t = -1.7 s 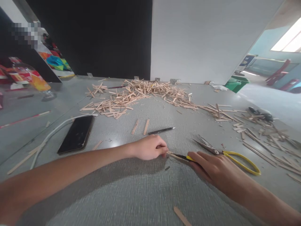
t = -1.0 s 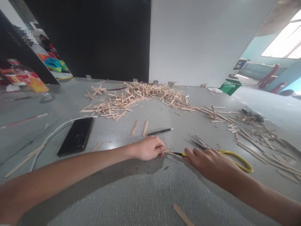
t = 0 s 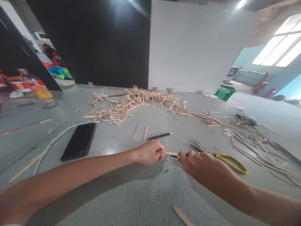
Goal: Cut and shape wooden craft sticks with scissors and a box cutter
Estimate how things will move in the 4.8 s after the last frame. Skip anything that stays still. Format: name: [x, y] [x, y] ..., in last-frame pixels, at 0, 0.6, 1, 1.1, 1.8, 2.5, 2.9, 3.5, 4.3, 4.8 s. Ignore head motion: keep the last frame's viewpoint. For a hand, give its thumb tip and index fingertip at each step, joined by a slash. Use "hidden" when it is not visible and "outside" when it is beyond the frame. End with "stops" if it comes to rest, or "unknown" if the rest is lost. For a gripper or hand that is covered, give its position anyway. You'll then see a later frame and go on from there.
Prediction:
yellow box cutter: [178, 158] [184, 155] [177, 158] [181, 157] [173, 154] [178, 156] [221, 164] [176, 151] [193, 159] [191, 162]
wooden craft stick: [170, 154] [169, 153] [169, 154] [169, 153] [168, 152] [170, 152] [169, 151] [170, 147] [175, 145] [174, 142]
left hand: [169, 158]/[166, 156] [169, 151]/[162, 159] [169, 154]/[162, 160] [168, 154]/[161, 160] [167, 154]/[160, 161] [170, 155]/[163, 161] [169, 155]/[163, 161] [168, 148]/[164, 157] [166, 148]/[166, 156] [165, 150]/[164, 157]
right hand: [193, 156]/[189, 163] [188, 157]/[190, 161] [196, 160]/[189, 166] [191, 158]/[187, 161] [193, 156]/[190, 166] [192, 154]/[187, 160] [191, 156]/[187, 165] [191, 151]/[184, 153] [189, 163]/[197, 169] [181, 169]/[191, 174]

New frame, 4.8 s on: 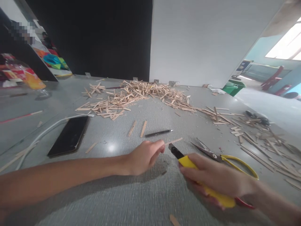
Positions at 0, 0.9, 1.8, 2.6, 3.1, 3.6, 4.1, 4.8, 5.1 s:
yellow box cutter: [192, 166] [186, 175] [197, 171] [188, 174] [197, 170] [215, 187] [219, 181] [211, 181] [216, 176]
wooden craft stick: [173, 142] [172, 143] [174, 148] [172, 145] [173, 148] [175, 139] [173, 145] [173, 145] [175, 149]
left hand: [162, 150]/[161, 158] [162, 150]/[159, 157] [162, 155]/[162, 162] [161, 154]/[158, 162] [159, 159]/[157, 164] [167, 145]/[169, 152] [168, 155]/[177, 149] [166, 158]/[173, 150] [161, 162]/[173, 150]
right hand: [179, 173]/[190, 181] [171, 175]/[183, 190] [187, 182]/[196, 184] [177, 175]/[190, 185] [180, 178]/[200, 190] [184, 159]/[177, 171] [187, 163]/[184, 179] [180, 165]/[183, 179] [183, 162]/[191, 179]

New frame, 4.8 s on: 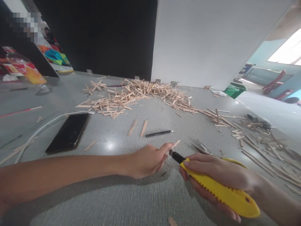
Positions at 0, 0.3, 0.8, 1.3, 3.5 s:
yellow box cutter: [214, 185] [220, 180] [215, 178] [216, 183] [180, 146]
wooden craft stick: [174, 146] [176, 150] [174, 150] [175, 149] [178, 150]
scissors with red and yellow handles: [207, 151] [207, 151] [207, 151] [207, 151] [223, 168]
left hand: [167, 159]/[174, 151] [162, 163]/[173, 152] [157, 163]/[176, 149] [156, 165]/[176, 149] [178, 164]/[187, 152]
right hand: [181, 167]/[184, 181] [185, 164]/[193, 182] [182, 166]/[190, 179] [182, 165]/[190, 179] [226, 166]/[230, 172]

